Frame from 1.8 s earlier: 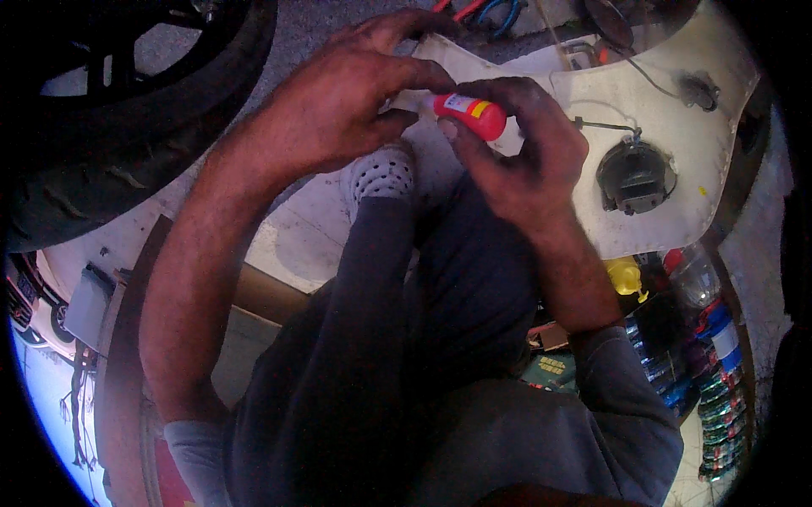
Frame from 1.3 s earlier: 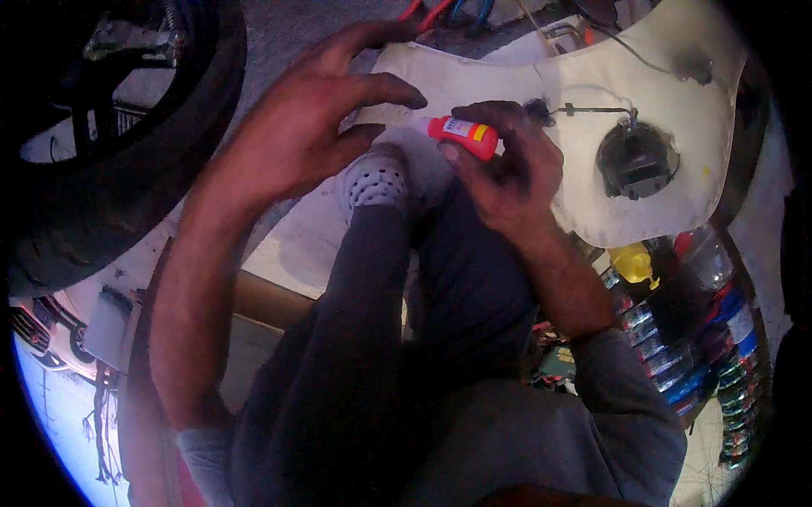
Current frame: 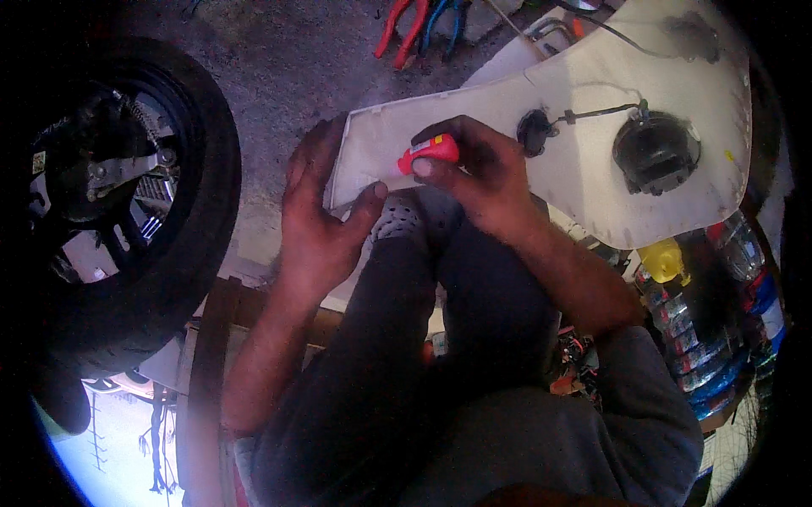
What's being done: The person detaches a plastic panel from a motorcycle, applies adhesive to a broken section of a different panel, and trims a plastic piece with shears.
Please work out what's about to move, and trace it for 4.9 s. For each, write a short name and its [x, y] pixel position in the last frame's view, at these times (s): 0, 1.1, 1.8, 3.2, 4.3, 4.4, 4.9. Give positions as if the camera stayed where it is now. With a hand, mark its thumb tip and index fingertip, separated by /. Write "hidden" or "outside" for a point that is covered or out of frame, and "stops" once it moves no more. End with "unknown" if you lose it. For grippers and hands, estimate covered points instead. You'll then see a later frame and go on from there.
red glue bottle: [430, 152] [395, 135] [433, 142] [490, 95] [360, 20] stops
large white U-shaped plastic fairing panel: [596, 142] [584, 132] [596, 137] [606, 151] [623, 180] [628, 195] [706, 403]
left hand: [368, 191]/[340, 128] [376, 201]/[346, 127] [375, 189]/[343, 126] [381, 173]/[348, 115] [409, 163]/[416, 146] [426, 170]/[437, 155] [670, 492]/[715, 374]
right hand: [420, 170]/[424, 146] [392, 156]/[390, 117] [422, 165]/[426, 133] [475, 113]/[494, 78] [444, 200]/[443, 175] [459, 202]/[460, 186] [627, 385]/[651, 357]

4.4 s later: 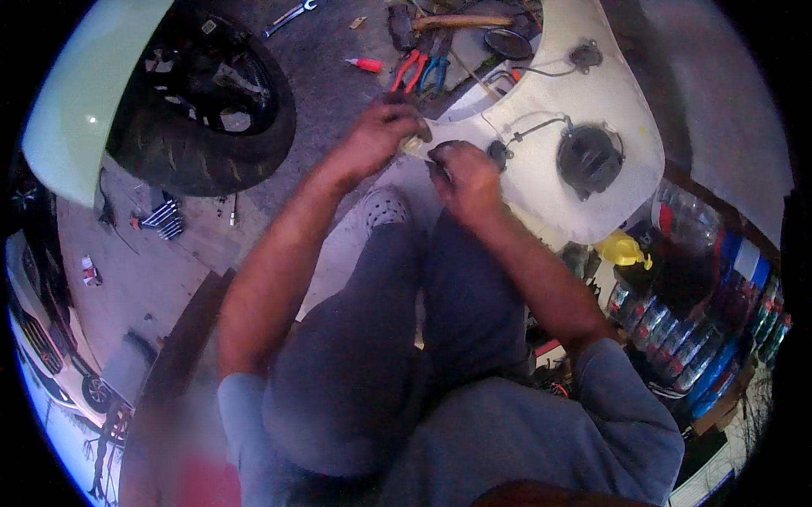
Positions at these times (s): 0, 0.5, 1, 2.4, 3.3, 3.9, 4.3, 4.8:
large white U-shaped plastic fairing panel: [546, 142] [648, 194] [678, 301] [652, 328] [649, 334] [653, 332] [655, 341] [654, 339]
left hand: [420, 131]/[425, 132] [604, 133]/[573, 100] [659, 298]/[682, 229] [653, 321]/[670, 279] [652, 336]/[665, 296] [650, 342]/[677, 302] [653, 359]/[680, 309] [651, 356]/[682, 312]
right hand: [438, 172]/[439, 155] [572, 200]/[581, 186] [657, 279]/[649, 254] [659, 325]/[648, 299] [653, 323]/[673, 298] [649, 320]/[660, 283] [646, 338]/[664, 305] [647, 336]/[659, 305]

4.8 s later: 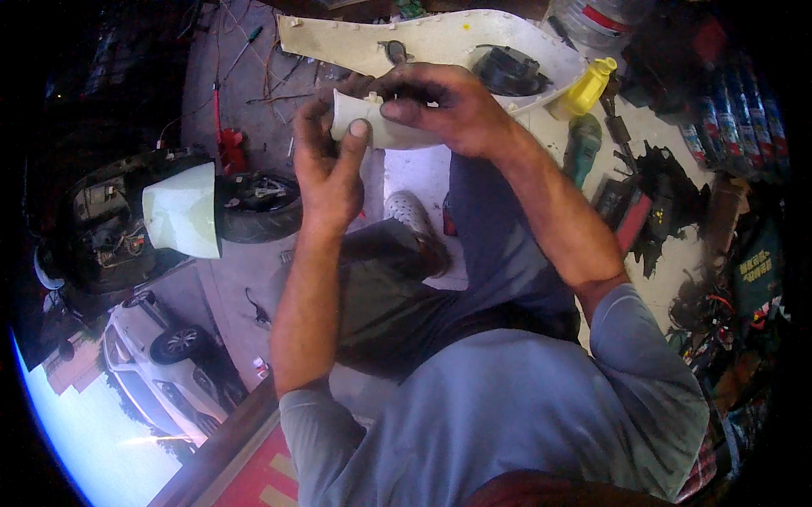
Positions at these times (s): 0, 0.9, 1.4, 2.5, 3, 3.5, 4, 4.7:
large white U-shaped plastic fairing panel: [505, 94] [428, 107] [404, 106] [400, 117] [424, 124] stops
blue-handled shears: [415, 85] [415, 85] [415, 85] [346, 167] [334, 164] [334, 170] [358, 171] [393, 266]
left hand: [362, 124]/[338, 89] [319, 177]/[313, 170] [327, 170]/[322, 173] [328, 180]/[324, 188] [325, 185]/[321, 189] [328, 188]/[323, 190] [329, 191]/[322, 191] [329, 193]/[328, 194]
right hand: [388, 115]/[378, 94] [327, 182]/[320, 164] [345, 175]/[328, 165] [380, 199]/[374, 169] [366, 211]/[354, 169] [365, 216]/[357, 174] [382, 214]/[386, 183] [389, 266]/[386, 239]

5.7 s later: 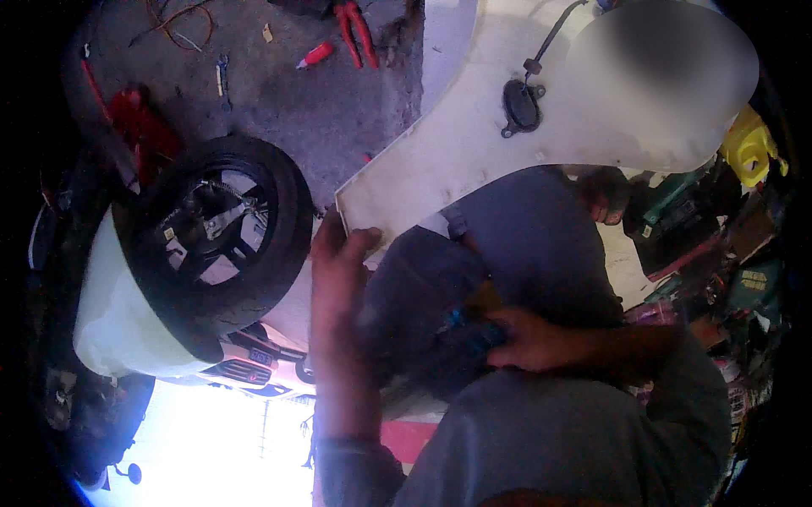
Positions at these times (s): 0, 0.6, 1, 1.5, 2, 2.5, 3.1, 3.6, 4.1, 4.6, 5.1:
large white U-shaped plastic fairing panel: [567, 104] [569, 98] [570, 97] [570, 93] [574, 94] [577, 93] [579, 93] [587, 91] [600, 78] [642, 141] [733, 279]
blue-handled shears: [459, 323] [431, 298] [427, 289] [427, 289] [435, 286] [436, 280] [437, 278] [450, 284] outside [422, 4] [422, 4]
left hand: [369, 233]/[361, 202] [373, 236]/[351, 203] [372, 237]/[350, 209] [384, 223]/[362, 199] [385, 235]/[367, 196] [386, 231]/[371, 192] [388, 224]/[372, 189] [392, 215]/[373, 178] [395, 203]/[386, 172] [437, 239]/[437, 210] [597, 389]/[620, 326]
right hand: [486, 367]/[462, 339] [462, 359]/[432, 320] [461, 353]/[429, 316] [451, 348]/[423, 307] [471, 339]/[437, 293] [465, 337]/[443, 310] [461, 331]/[438, 304] [478, 335]/[455, 300] [457, 20]/[467, 7] [521, 207]/[514, 175] [616, 289]/[618, 294]

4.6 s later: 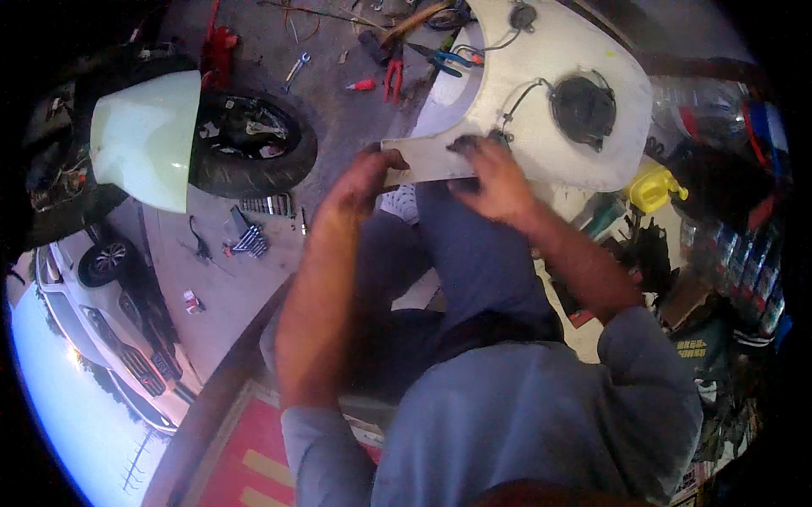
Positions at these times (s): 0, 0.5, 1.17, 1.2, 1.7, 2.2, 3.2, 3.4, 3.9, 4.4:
large white U-shaped plastic fairing panel: [530, 124] [599, 164] [639, 222] [637, 221] [626, 244] [567, 356] [461, 425] [487, 408] [451, 275] [408, 247]
left hand: [404, 162]/[408, 157] [502, 177]/[501, 130] [640, 215]/[632, 122] [637, 210]/[629, 119] [678, 208]/[640, 67] unknown
right hand: [459, 170]/[457, 142] [520, 204]/[518, 188] [619, 191]/[637, 143] [618, 191]/[636, 143] [645, 224]/[675, 145] [620, 405]/[702, 280] [454, 446]/[462, 445] unknown

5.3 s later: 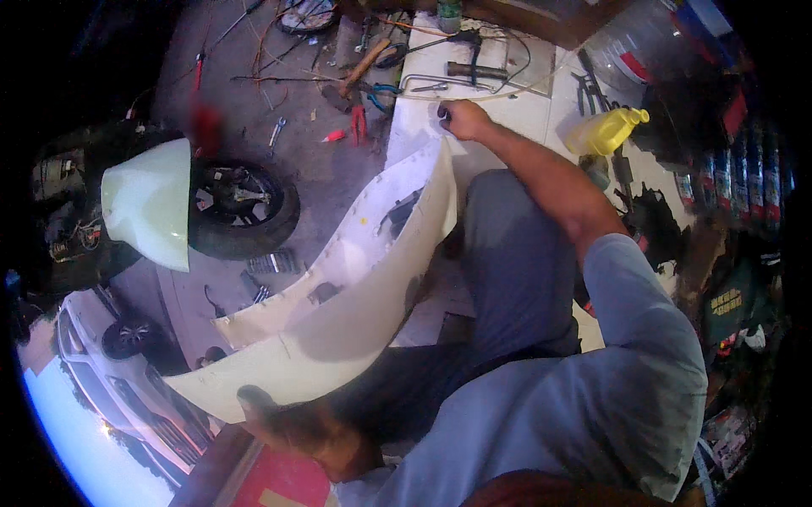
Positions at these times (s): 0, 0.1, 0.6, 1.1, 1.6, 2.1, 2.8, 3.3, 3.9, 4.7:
red glue bottle: [335, 136] [335, 136] [335, 136] [331, 120] [181, 108] [52, 218] [212, 103] [204, 126] [202, 136] hidden
large white U-shaped plastic fairing panel: [368, 285] [350, 283] [292, 265] [253, 257] [214, 270] [281, 253] [376, 196] [366, 196] [366, 200] [362, 205]
left hand: [231, 395]/[232, 362] [232, 389]/[227, 360] [245, 359]/[206, 364] [209, 332]/[209, 327] [187, 315]/[182, 296] [183, 289]/[177, 225] [298, 180]/[295, 143] [299, 171]/[293, 138] [297, 177]/[293, 145] [295, 181]/[288, 145]
right hand: [445, 125]/[443, 115] [428, 131]/[426, 123] [357, 129]/[351, 127] [348, 127]/[343, 123] [225, 105]/[221, 56] [157, 161]/[147, 42] [242, 144]/[268, 64] [233, 127]/[255, 63] [227, 135]/[250, 68] unknown

